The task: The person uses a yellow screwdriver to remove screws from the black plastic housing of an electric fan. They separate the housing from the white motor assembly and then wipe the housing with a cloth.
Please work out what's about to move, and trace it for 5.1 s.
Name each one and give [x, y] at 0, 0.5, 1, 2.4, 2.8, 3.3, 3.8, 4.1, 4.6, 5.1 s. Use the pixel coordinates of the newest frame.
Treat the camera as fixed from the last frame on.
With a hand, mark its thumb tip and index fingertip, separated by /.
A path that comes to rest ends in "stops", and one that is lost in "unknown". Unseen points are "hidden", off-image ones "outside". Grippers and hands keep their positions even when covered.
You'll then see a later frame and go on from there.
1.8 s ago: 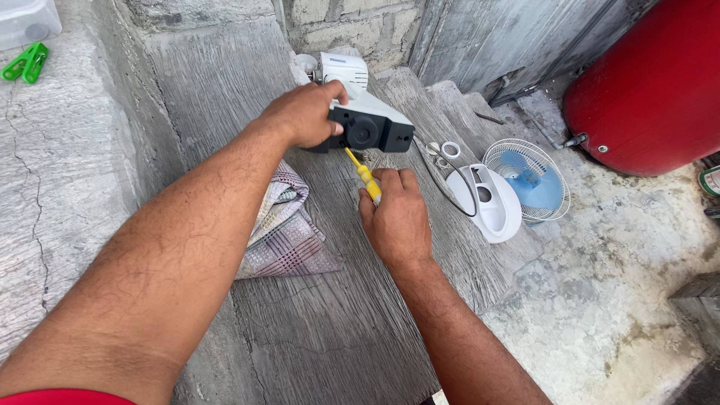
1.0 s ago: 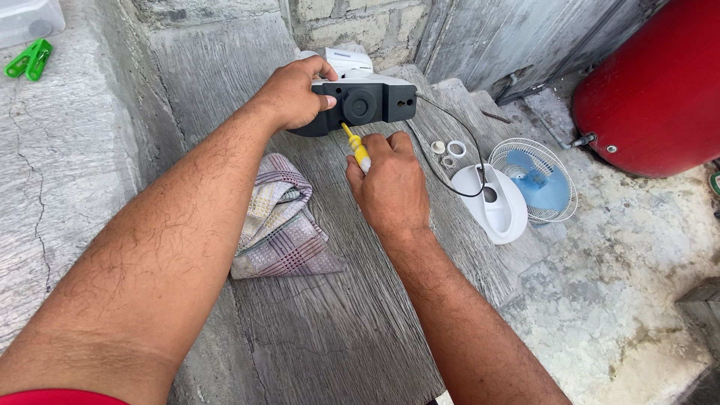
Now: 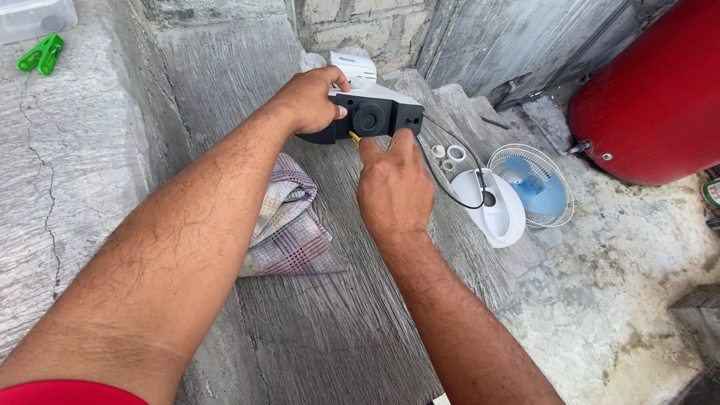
white fan body with black base: [364, 106] [365, 107] [365, 104] [361, 112] [359, 118] [357, 121] [355, 120] [355, 122] [356, 114] [356, 113]
yellow screwdriver: [356, 138] [360, 146] [363, 148] [374, 188] [385, 213] [361, 264] [395, 269] [416, 273] [452, 278] [457, 288]
plaid cloth: [286, 222] [286, 222] [286, 222] [286, 222] [286, 222] [286, 222] [274, 202] [271, 272] [406, 215] [411, 238]
small metal screw: hidden hidden hidden [337, 178] [331, 207] hidden hidden hidden hidden hidden
left hand: [345, 116]/[343, 90] [346, 116]/[344, 91] [343, 110]/[343, 87] [341, 120]/[340, 95] [336, 130]/[330, 98] [338, 134]/[329, 100] [335, 135]/[326, 101] [337, 139]/[326, 104] [334, 134]/[339, 98] [329, 134]/[335, 102]
right hand: [372, 163]/[371, 154] [360, 166]/[374, 154] [360, 167]/[377, 148] [376, 199]/[389, 189] [395, 213]/[400, 220] [369, 247]/[361, 233] [260, 231]/[268, 224] [292, 257]/[270, 243] [448, 223]/[440, 200] [418, 225]/[413, 218]

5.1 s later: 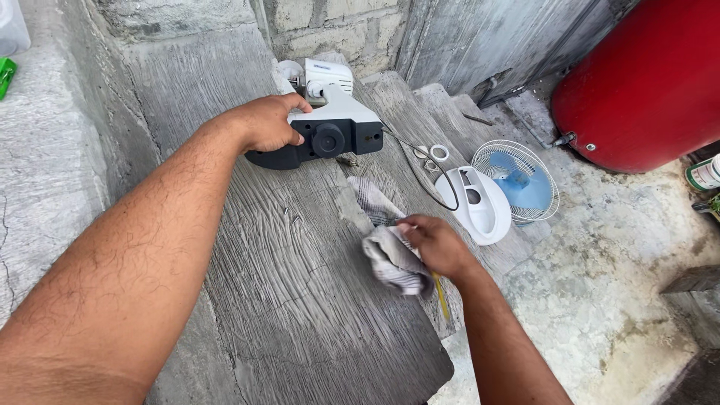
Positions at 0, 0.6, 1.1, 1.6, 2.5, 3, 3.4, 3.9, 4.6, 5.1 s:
yellow screwdriver: [439, 288] [443, 300] [376, 197] [404, 185] [387, 156] [391, 155] [383, 148] [382, 157] [384, 164] [383, 165]
plaid cloth: [388, 242] [387, 228] [374, 193] stops
left hand: [301, 143]/[306, 111] [299, 142]/[304, 109] [305, 139]/[303, 115] [299, 139]/[303, 116] [296, 151]/[335, 116] stops
right hand: [397, 228]/[393, 221] [407, 259]/[406, 244] [385, 209]/[387, 193] [409, 200]/[422, 181] [382, 170]/[399, 150] [386, 160]/[391, 162] [380, 184]/[386, 158] [385, 185]/[370, 175] [362, 176]/[404, 142] [356, 193]/[398, 146]

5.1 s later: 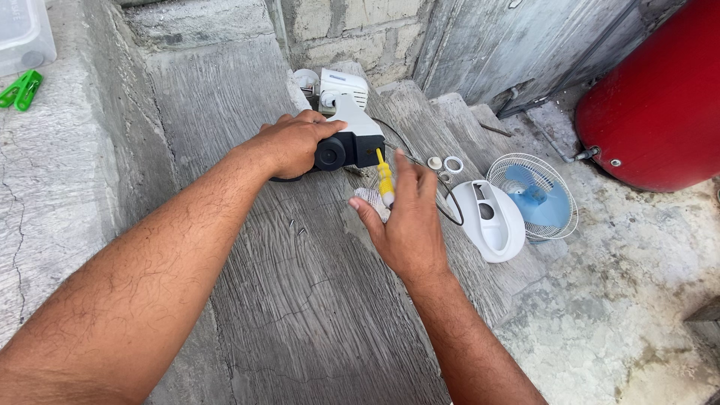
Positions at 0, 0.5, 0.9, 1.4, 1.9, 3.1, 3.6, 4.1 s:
white fan body with black base: [341, 126] [340, 124] [339, 124] [345, 125] [340, 124] [336, 127] [331, 127] [322, 117]
yellow screwdriver: [385, 174] [385, 171] [381, 159] [385, 167] [389, 171] [385, 164] [389, 165] [375, 151]
left hand: [303, 156]/[342, 126] [302, 155]/[343, 124] [301, 155]/[342, 124] [314, 165]/[361, 125] [335, 152]/[342, 120] [333, 165]/[339, 135] [335, 144]/[343, 128] [317, 146]/[339, 118]
right hand: [356, 203]/[401, 155] [363, 190]/[394, 152] [368, 204]/[371, 176] [377, 202]/[370, 181] [370, 198]/[384, 159] [396, 179]/[409, 176] [387, 180]/[396, 184] [372, 164]/[384, 172]

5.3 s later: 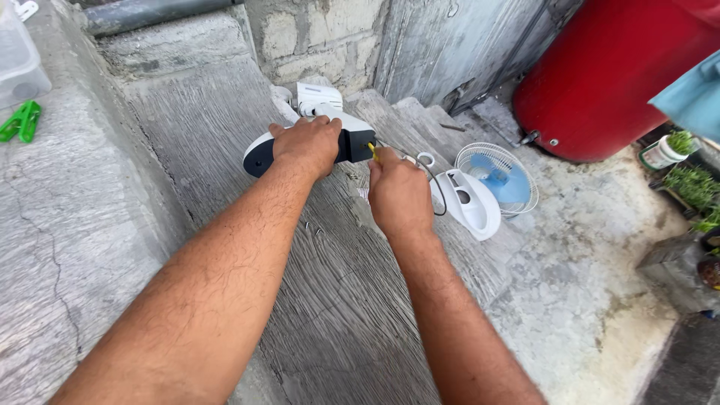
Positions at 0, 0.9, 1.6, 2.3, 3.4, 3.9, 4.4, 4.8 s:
left hand: [320, 157]/[333, 128] [319, 156]/[336, 125] [318, 159]/[338, 125] [311, 162]/[336, 126] [314, 168]/[334, 128] stops
right hand: [372, 162]/[381, 155] [373, 170]/[385, 166] [381, 171]/[391, 161] [376, 171]/[386, 164] [374, 181]/[384, 173] [370, 169]/[385, 175] [376, 167]/[389, 180] [359, 182]/[389, 158]

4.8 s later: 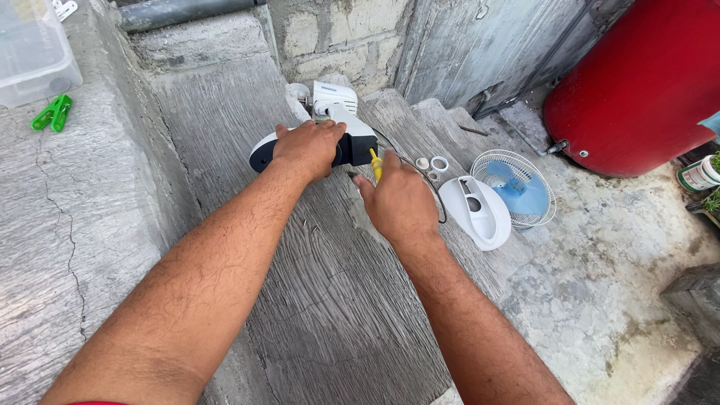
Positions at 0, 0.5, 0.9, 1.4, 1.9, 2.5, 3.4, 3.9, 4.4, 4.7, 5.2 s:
yellow screwdriver: [377, 164] [375, 157] [377, 161] [376, 160] [378, 165] [374, 156] [374, 152] [373, 154] [379, 166] [385, 168] [409, 208]
left hand: [317, 165]/[342, 128] [318, 165]/[342, 128] [315, 163]/[342, 127] [316, 164]/[340, 127] [316, 164]/[342, 126] [317, 165]/[340, 127] [317, 165]/[341, 125] [316, 166]/[340, 127] [319, 167]/[341, 129] [321, 169]/[332, 139] [324, 173]/[334, 125]
right hand: [358, 181]/[391, 159] [380, 178]/[377, 165] [373, 172]/[390, 178] [369, 170]/[387, 182] [364, 184]/[400, 153] [366, 189]/[384, 158] [387, 182]/[381, 158] [385, 182]/[382, 164] [373, 177]/[392, 175] [384, 190]/[397, 170] [431, 229]/[417, 226]

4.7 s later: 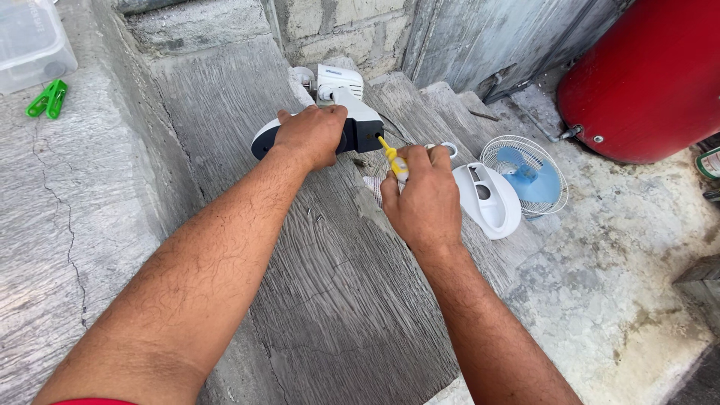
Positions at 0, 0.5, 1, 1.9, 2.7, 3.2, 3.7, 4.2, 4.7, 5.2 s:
yellow screwdriver: [391, 155] [416, 197] [413, 167] [381, 139] [382, 146] [378, 149] [379, 150] [380, 155] [415, 186] [363, 231]
left hand: [324, 157]/[335, 125] [327, 160]/[337, 110] [322, 140]/[333, 89] [322, 151]/[332, 115] [322, 161]/[335, 115] [322, 165]/[334, 117] [319, 163]/[334, 118] [321, 166]/[336, 118] stops
right hand: [390, 179]/[404, 157] [438, 219]/[424, 215] [429, 189]/[422, 185] [382, 137]/[398, 158] [371, 150]/[398, 145] [363, 153]/[399, 134] [368, 165]/[395, 159] [378, 166]/[383, 149] [437, 194]/[433, 185] [389, 227]/[379, 226]

